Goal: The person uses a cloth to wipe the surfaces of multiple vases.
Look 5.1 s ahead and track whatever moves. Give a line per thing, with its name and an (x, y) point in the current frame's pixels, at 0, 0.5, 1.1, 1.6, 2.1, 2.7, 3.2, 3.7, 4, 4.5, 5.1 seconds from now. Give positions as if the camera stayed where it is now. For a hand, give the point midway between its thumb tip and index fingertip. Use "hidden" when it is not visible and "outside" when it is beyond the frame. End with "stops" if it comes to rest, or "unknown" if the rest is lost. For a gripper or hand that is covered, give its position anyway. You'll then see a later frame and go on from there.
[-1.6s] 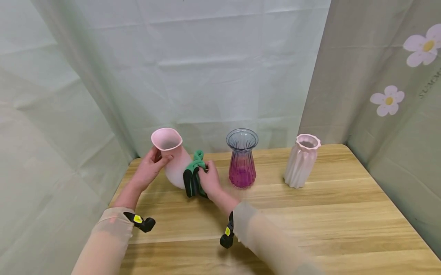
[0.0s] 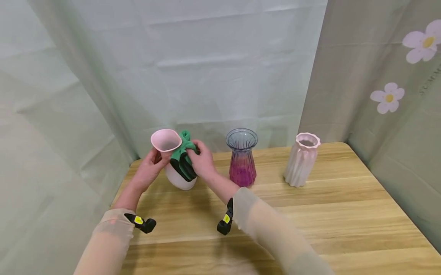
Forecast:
green and black cloth: (183, 158) (202, 158) (204, 160) (205, 160) (204, 160) (189, 154) (188, 155) (194, 167) (199, 175) (200, 177) (194, 166)
right hand: (179, 145) (196, 146) (200, 148) (200, 149) (199, 149) (185, 143) (181, 144) (188, 157) (193, 165) (193, 167) (189, 156)

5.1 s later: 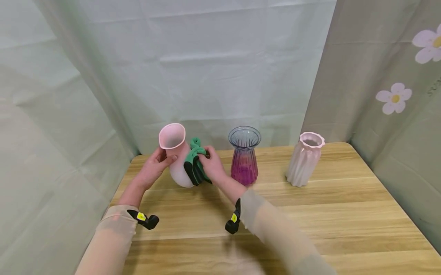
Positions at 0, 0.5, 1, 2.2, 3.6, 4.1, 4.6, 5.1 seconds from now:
green and black cloth: (196, 163) (188, 149) (188, 152) (199, 174) (203, 154) (206, 158) stops
right hand: (191, 153) (182, 138) (181, 141) (194, 163) (197, 144) (201, 147) stops

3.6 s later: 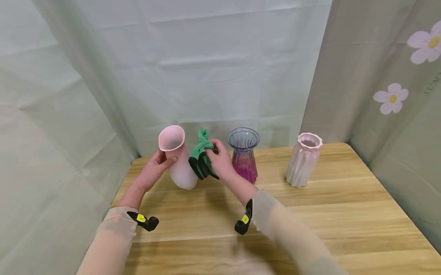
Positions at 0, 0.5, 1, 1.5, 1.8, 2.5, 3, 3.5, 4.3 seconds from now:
green and black cloth: (202, 156) (205, 159) (206, 160) (206, 160) (207, 160) (191, 152) (193, 156) (204, 173) (193, 153)
right hand: (196, 145) (200, 148) (201, 149) (201, 149) (201, 149) (184, 140) (187, 145) (197, 161) (189, 143)

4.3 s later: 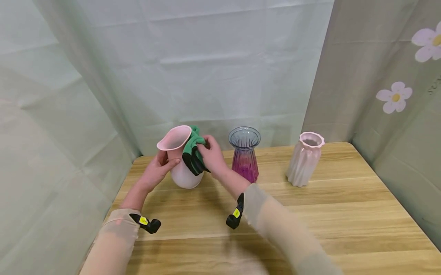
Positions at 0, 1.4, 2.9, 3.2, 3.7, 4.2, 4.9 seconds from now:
green and black cloth: (194, 152) (204, 173) (198, 151) (207, 153) (208, 156) stops
right hand: (190, 142) (199, 162) (194, 139) (202, 143) (203, 145) stops

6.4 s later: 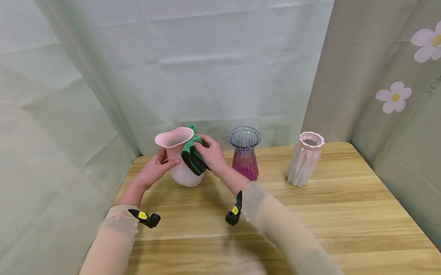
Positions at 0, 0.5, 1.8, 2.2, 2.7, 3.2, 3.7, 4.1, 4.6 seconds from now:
green and black cloth: (194, 152) (197, 161) (195, 157) (194, 151) (191, 153) (203, 172) (204, 174) (196, 161) (193, 150)
right hand: (185, 140) (191, 149) (191, 147) (190, 139) (186, 141) (197, 160) (199, 162) (192, 151) (190, 140)

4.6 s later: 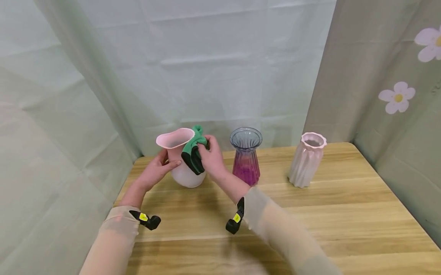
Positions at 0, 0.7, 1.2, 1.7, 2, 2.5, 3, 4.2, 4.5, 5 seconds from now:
green and black cloth: (194, 151) (207, 156) (208, 157) (209, 157) (210, 157) (204, 155) (194, 151) (205, 173) (201, 166) (197, 150)
right hand: (191, 141) (205, 146) (206, 148) (206, 148) (207, 147) (201, 144) (186, 138) (200, 163) (197, 155) (191, 139)

